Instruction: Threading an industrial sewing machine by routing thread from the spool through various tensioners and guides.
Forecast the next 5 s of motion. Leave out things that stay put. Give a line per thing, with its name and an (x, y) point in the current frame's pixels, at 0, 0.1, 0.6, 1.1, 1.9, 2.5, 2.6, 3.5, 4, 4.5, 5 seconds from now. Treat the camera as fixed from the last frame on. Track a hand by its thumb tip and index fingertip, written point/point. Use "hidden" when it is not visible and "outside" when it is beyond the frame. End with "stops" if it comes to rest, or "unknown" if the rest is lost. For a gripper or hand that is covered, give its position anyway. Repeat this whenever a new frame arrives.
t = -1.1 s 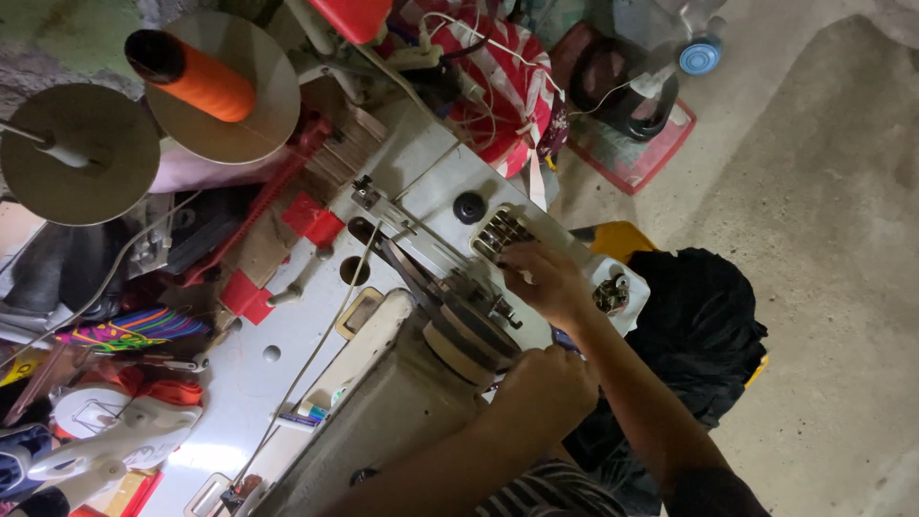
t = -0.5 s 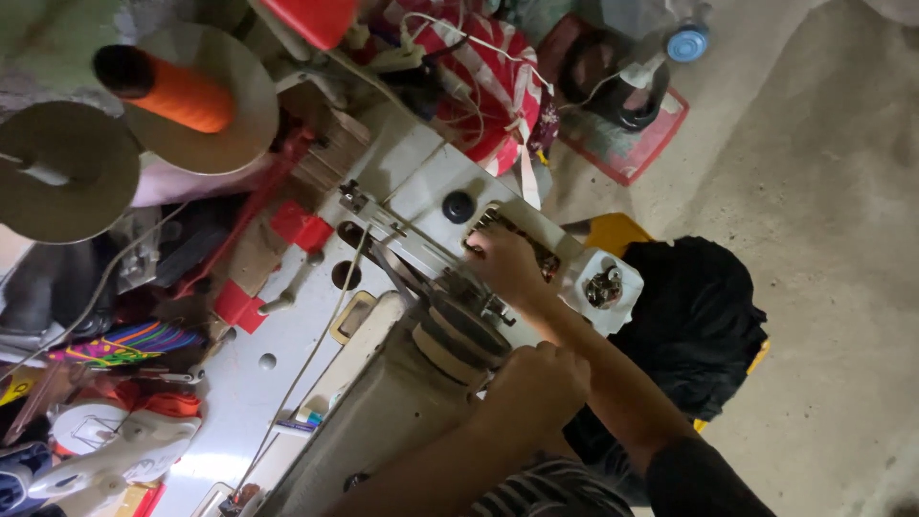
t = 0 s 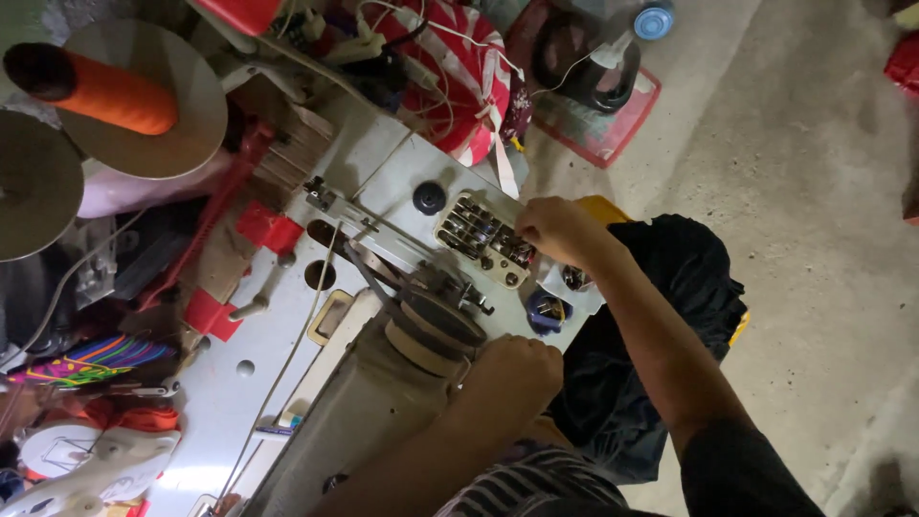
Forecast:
small metal bobbin: hidden hidden hidden (493, 246) (472, 296) (484, 294) (472, 298) (482, 300) (471, 301) stops
left hand: (521, 370)/(532, 380) (521, 370)/(530, 380) (519, 372)/(530, 377) (534, 368)/(535, 368) (533, 371)/(538, 366) (545, 374)/(549, 373) (545, 373)/(552, 375) (544, 389)/(547, 377) (532, 394)/(531, 374) (529, 392)/(524, 387) (515, 397)/(514, 389)
right hand: (527, 228)/(537, 237) (524, 229)/(523, 239) (529, 246)/(512, 242) (500, 247)/(498, 248) (467, 301)/(464, 284) (487, 282)/(475, 276) (478, 283)/(453, 280) (491, 300)/(481, 299) (486, 280)/(484, 285) (453, 266)/(479, 275) (481, 270)/(456, 267)

